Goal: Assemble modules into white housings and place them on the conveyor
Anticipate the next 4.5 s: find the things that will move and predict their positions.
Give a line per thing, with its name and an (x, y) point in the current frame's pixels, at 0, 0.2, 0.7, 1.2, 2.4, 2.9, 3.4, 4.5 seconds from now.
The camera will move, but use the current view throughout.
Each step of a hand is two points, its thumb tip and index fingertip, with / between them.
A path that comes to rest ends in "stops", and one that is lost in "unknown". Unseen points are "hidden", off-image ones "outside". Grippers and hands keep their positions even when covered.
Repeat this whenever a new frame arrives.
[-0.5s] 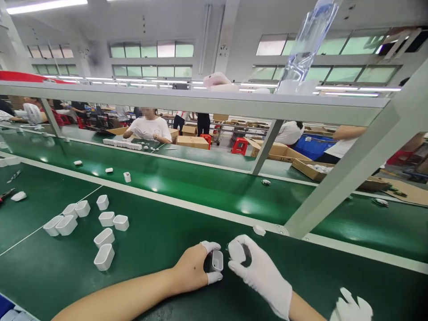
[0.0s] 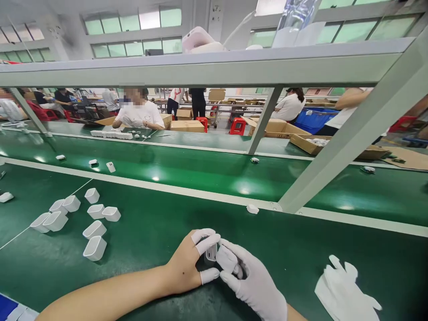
white plastic housing: (211, 251) (212, 239) (212, 239) (212, 239) hidden (213, 246) (213, 258) (215, 258)
white-covered circuit module: (227, 259) (224, 270) (224, 279) (220, 276) (219, 282) (232, 255) (228, 255) (221, 257)
left hand: (214, 270)/(220, 238) (217, 275)/(223, 251) (221, 281)/(225, 266) (223, 290)/(216, 265) (219, 291)/(221, 254) (203, 258)/(217, 249) (212, 273)/(213, 240) (216, 276)/(218, 234)
right hand: (221, 271)/(215, 242) (224, 286)/(209, 253) (224, 262)/(210, 274) (225, 261)/(215, 270) (218, 263)/(216, 270) (224, 263)/(223, 242) (222, 260)/(222, 240) (222, 265)/(216, 244)

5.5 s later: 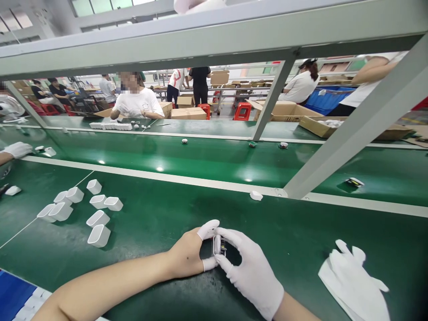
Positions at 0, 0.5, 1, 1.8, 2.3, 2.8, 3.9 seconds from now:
left hand: (218, 260)/(219, 222) (217, 260)/(222, 223) (216, 261)/(220, 222) (218, 265)/(223, 226) (219, 265)/(223, 228) (220, 263)/(225, 227) (207, 228)/(208, 210)
right hand: (221, 252)/(214, 232) (228, 256)/(220, 234) (224, 257)/(211, 253) (219, 257)/(214, 249) (220, 263)/(222, 265) (225, 248)/(218, 250) (222, 220)/(221, 223)

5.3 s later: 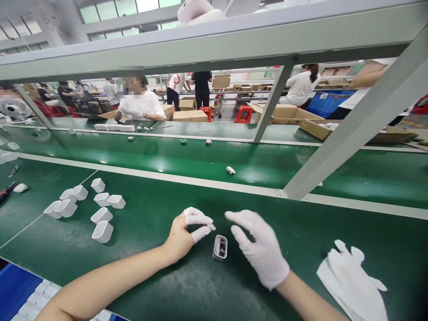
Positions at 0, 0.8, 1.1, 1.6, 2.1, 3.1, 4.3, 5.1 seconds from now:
left hand: (211, 229)/(213, 224) (218, 265)/(223, 226) (216, 260)/(226, 239) (213, 256)/(225, 241) (213, 253)/(220, 242) (213, 253)/(219, 242) (214, 254)/(223, 247) (214, 257)/(218, 241)
right hand: (233, 224)/(226, 215) (230, 224)/(227, 220) (224, 237)/(218, 247) (223, 239)/(215, 242) (222, 242)/(216, 244) (224, 240)/(218, 239) (233, 249)/(221, 245) (229, 251)/(215, 242)

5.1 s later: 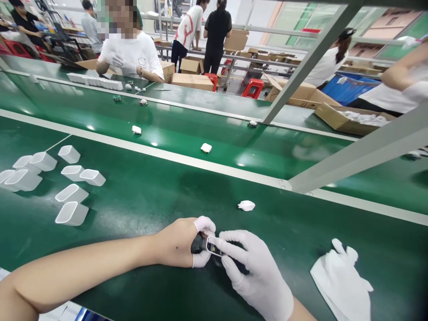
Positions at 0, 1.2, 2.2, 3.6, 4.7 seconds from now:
white plastic housing: (215, 247) (220, 257) (217, 251) (226, 261) (243, 305)
left hand: (206, 254)/(213, 238) (208, 255)/(214, 241) (208, 254)/(215, 242) (208, 252)/(218, 236) (211, 258)/(220, 245)
right hand: (226, 251)/(211, 241) (233, 253)/(220, 250) (223, 248)/(208, 242) (230, 243)/(213, 240) (234, 249)/(218, 246)

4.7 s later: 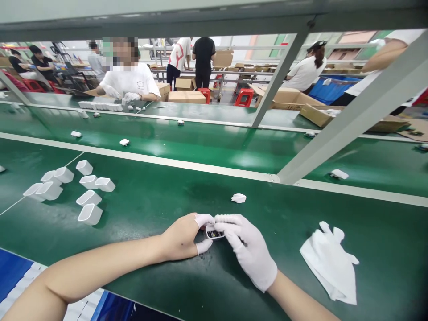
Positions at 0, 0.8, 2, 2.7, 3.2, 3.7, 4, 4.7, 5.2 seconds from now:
white plastic housing: (214, 232) (223, 237) (219, 176) (211, 143) stops
white-covered circuit module: (214, 234) (213, 231) (207, 169) hidden hidden hidden hidden hidden hidden
white-covered circuit module: (339, 174) (339, 174) (339, 174) (339, 174) (339, 174) (339, 174) (339, 174) (271, 233) (225, 235)
left hand: (208, 240)/(214, 228) (207, 236)/(212, 222) (207, 176)/(207, 170) (287, 230)/(303, 214) unknown
right hand: (225, 228)/(212, 227) (222, 221)/(210, 225) (246, 208)/(229, 212) unknown

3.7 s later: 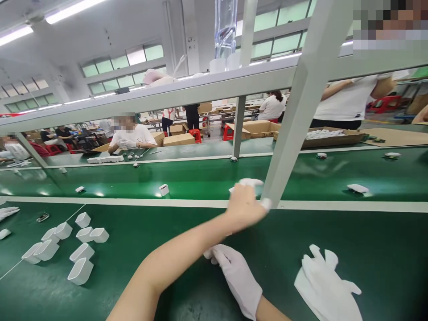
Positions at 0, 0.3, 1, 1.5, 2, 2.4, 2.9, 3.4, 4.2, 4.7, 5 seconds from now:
white-covered circuit module: (237, 197) (237, 197) (201, 254) (175, 263) (162, 257) (165, 258) (178, 245) (180, 247) (158, 249) (160, 256) (155, 255)
white plastic housing: (80, 272) (80, 272) (80, 272) (80, 272) (97, 263) (180, 255) (182, 255) (183, 257) (183, 264) (187, 272) (186, 273)
left hand: (266, 203)/(257, 185) (232, 201)/(221, 189) (210, 262)/(210, 239) (104, 229)/(103, 222) (104, 264)/(105, 256) (183, 265)/(190, 245) (184, 272)/(189, 242) (187, 276)/(191, 247) (191, 281)/(190, 261) (196, 295)/(193, 271) (193, 294)/(194, 271)
right hand: (212, 246)/(207, 257) (213, 249)/(207, 260) (219, 236)/(202, 242) (201, 248)/(192, 249) (196, 255)/(193, 262) (197, 261)/(192, 243) (208, 243)/(193, 245) (208, 241)/(193, 246) (187, 264)/(189, 251) (190, 281)/(187, 257) (191, 280)/(181, 256)

